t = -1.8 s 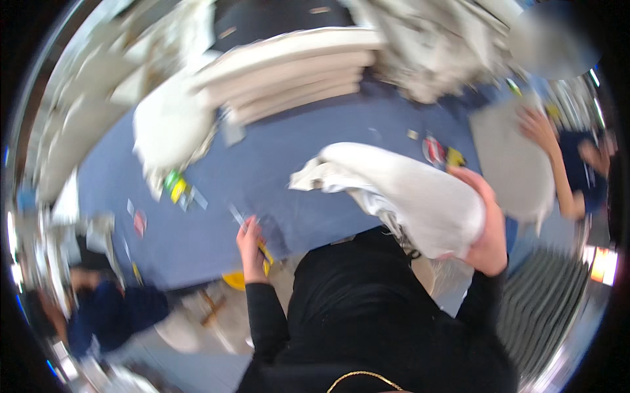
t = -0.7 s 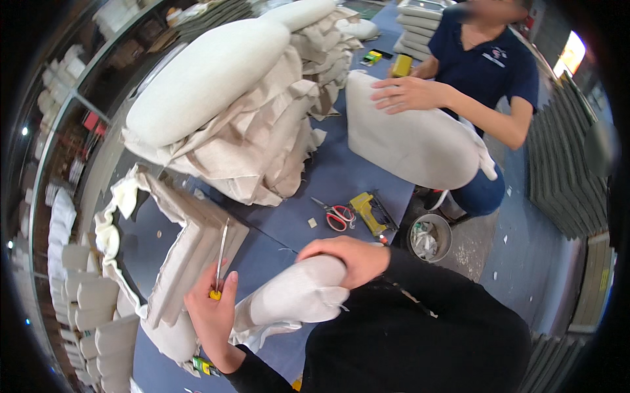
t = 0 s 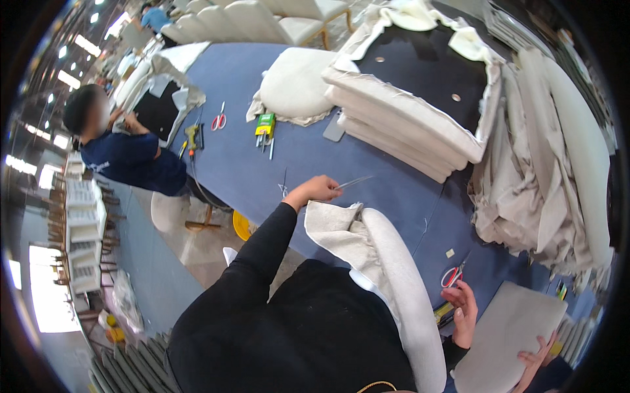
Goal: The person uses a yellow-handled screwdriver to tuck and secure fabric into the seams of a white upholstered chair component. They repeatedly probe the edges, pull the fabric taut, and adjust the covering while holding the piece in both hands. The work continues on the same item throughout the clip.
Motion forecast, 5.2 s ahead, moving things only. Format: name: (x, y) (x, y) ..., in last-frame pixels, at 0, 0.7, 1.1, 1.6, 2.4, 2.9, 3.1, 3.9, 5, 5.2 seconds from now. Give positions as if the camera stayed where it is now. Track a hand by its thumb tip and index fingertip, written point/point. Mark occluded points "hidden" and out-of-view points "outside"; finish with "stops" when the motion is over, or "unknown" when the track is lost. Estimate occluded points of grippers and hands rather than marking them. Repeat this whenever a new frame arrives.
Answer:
white upholstered chair panel: (394, 280) (394, 280) (427, 253) (433, 279) (404, 251) (387, 245) (383, 253) (381, 259) (371, 289) (371, 289)
yellow-handled screwdriver: (337, 188) (340, 194) (335, 200) (335, 200) (335, 200) (335, 200) (335, 200) (335, 200) (335, 200) (359, 183)
white stuffing wad: hidden hidden hidden hidden hidden hidden hidden (233, 236) (449, 265) (451, 259)
left hand: (339, 194)/(338, 192) (323, 211)/(324, 214) (373, 184)/(378, 182) (416, 214)/(411, 196) (363, 171)/(371, 173) (351, 178)/(356, 168) (331, 190)/(340, 183) (241, 222)/(247, 222) (318, 169)/(318, 169) (333, 203)/(332, 196)
right hand: (459, 310)/(458, 281) (462, 295)/(468, 282) (542, 287)/(518, 261) (495, 340)/(513, 305) (408, 316)/(465, 296) (399, 314)/(457, 295) (399, 318)/(454, 298) (400, 305)/(442, 281) (457, 267)/(441, 272) (461, 260)/(441, 263)

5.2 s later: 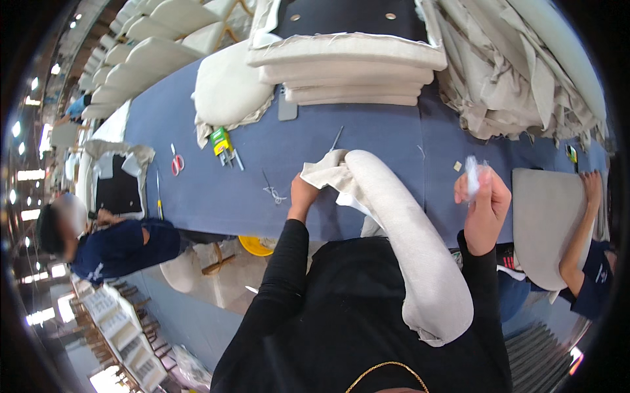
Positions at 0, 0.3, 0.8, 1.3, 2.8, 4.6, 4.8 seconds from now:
white upholstered chair panel: (406, 236) (406, 236) (406, 236) (406, 236) (406, 236) (448, 191) (448, 189)
yellow-handled screwdriver: (335, 143) (334, 144) (266, 168) (484, 114) (469, 89) (380, 228) (355, 227)
white stuffing wad: (471, 175) (478, 140) (502, 136) (553, 147) (478, 104) hidden (363, 253)
left hand: (321, 176)/(316, 170) (328, 172)/(326, 163) (277, 179)/(276, 180) (506, 132)/(500, 126) (484, 110)/(468, 101) (368, 241)/(375, 228) (366, 251)/(372, 236)
right hand: (483, 172)/(463, 184) (482, 149)/(482, 126) (501, 148)/(487, 148) (549, 156)/(541, 155) (503, 265)/(515, 226) (533, 173)/(530, 170) (532, 171)/(530, 167)

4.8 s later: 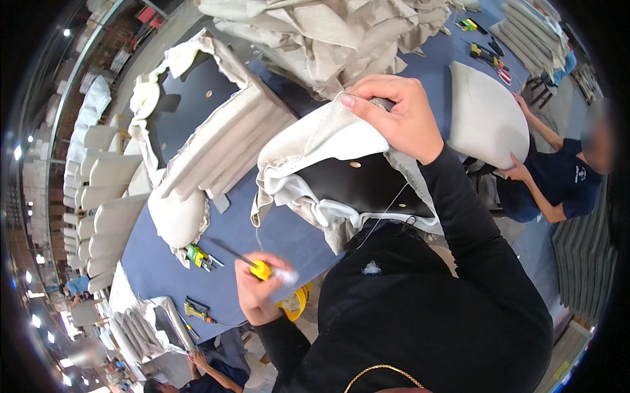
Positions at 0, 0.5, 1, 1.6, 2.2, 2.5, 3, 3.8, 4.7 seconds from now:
white upholstered chair panel: (346, 172) (352, 185) (345, 178) (341, 175) (338, 174) (338, 171) (331, 172) (338, 235) (328, 249)
yellow-handled screwdriver: (253, 265) (311, 159) (336, 200) (333, 192) (333, 201) (330, 196) (311, 217) (303, 287) (300, 302)
left hand: (287, 274)/(285, 261) (329, 163)/(313, 155) (336, 208)/(335, 204) (334, 197)/(332, 198) (332, 205)/(330, 206) (330, 200)/(328, 203) (310, 221)/(307, 223) (302, 290)/(298, 289) (303, 304)/(297, 304)
right hand: (346, 103)/(350, 100) (340, 140)/(342, 124) (363, 127)/(365, 114) (374, 151)/(367, 133) (359, 121)/(356, 112) (360, 131)/(359, 122) (377, 187)/(330, 127) (384, 262)/(334, 214) (377, 276)/(319, 242)

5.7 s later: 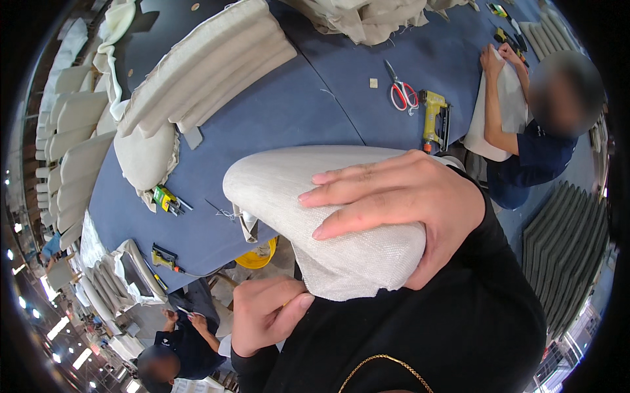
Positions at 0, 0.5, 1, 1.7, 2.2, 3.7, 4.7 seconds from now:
white upholstered chair panel: (325, 216) (337, 202) (369, 166) (317, 112) (285, 116) (337, 227) (337, 227)
yellow-handled screwdriver: (272, 308) (262, 317) (271, 138) (246, 36) (208, 10) (211, 135) (174, 152)
white stuffing wad: hidden hidden hidden hidden hidden (349, 81) (220, 111)
left hand: (312, 295)/(304, 296) (268, 324)/(263, 313) (296, 150)/(285, 138) (302, 46)/(266, 30) (246, 34)/(231, 34) (281, 144)/(263, 115) (201, 117)/(216, 116)
right hand: (395, 268)/(333, 229) (411, 256)/(342, 220) (369, 209)/(356, 133) (381, 59)/(379, 50) (329, 169)/(337, 160) (357, 50)/(339, 57) (415, 16)/(404, 9)

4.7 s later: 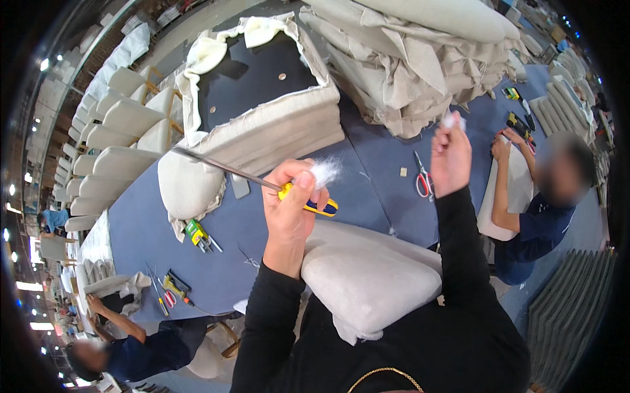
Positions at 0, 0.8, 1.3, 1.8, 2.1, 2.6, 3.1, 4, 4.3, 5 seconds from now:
white upholstered chair panel: (366, 278) (390, 251) (372, 214) (364, 214) (363, 209) (363, 208) (364, 208) (366, 253) (362, 260) (358, 265)
yellow-handled screwdriver: (282, 191) (301, 159) (339, 244) (368, 232) (367, 235) (367, 224) (364, 233) (340, 288) (335, 301) hidden
white stuffing wad: (323, 174) (351, 138) (382, 241) hidden hidden hidden hidden hidden hidden hidden
left hand: (310, 174)/(318, 176) (331, 145)/(328, 124) (371, 237)/(371, 220) (368, 238)/(367, 232) (364, 240)/(365, 235) (360, 233)/(361, 228) (360, 240)/(361, 236) (339, 291)/(341, 279) (337, 305)/(339, 290) (342, 316)/(341, 306)
right hand: (439, 124)/(432, 118) (407, 283)/(414, 256) (414, 192)/(417, 187) (403, 189)/(411, 174) (406, 183)/(411, 173) (406, 197)/(409, 185) (408, 188)/(412, 177) (414, 300)/(393, 247) (412, 308)/(390, 265) (407, 313)/(384, 277)

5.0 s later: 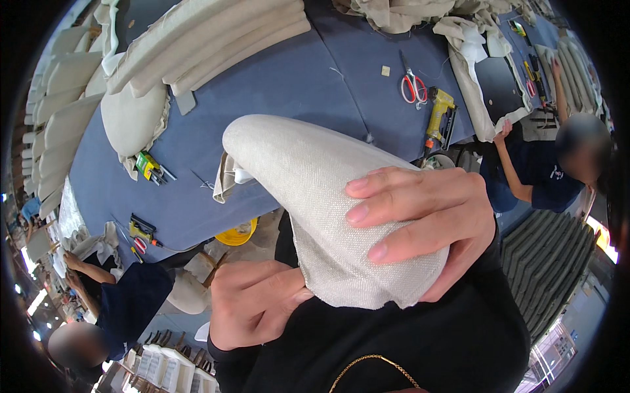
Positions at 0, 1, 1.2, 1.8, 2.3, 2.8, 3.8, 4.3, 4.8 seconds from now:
white upholstered chair panel: (333, 208) (325, 206) (326, 206) (324, 245) (377, 215) (547, 209) stops
yellow-handled screwdriver: hidden hidden (303, 286) (305, 128) (364, 129) (333, 95) (260, 94) outside outside
small white stuffing tuft: hidden hidden hidden (428, 141) (451, 121) (391, 79) (303, 65) (243, 52) outside
left hand: (311, 290)/(310, 277) (310, 290)/(307, 275) (302, 292)/(301, 276) (345, 207)/(337, 85) (391, 235)/(369, 110) (379, 105)/(352, 70) (304, 78)/(293, 55) (244, 49)/(232, 36) (311, 183)/(295, 127)
right hand: (406, 302)/(378, 255) (403, 298)/(378, 233) (407, 294)/(382, 226) (380, 224)/(343, 131) (450, 175)/(423, 78) (457, 92)/(356, 22) (339, 91)/(310, 26) (320, 25)/outside outside

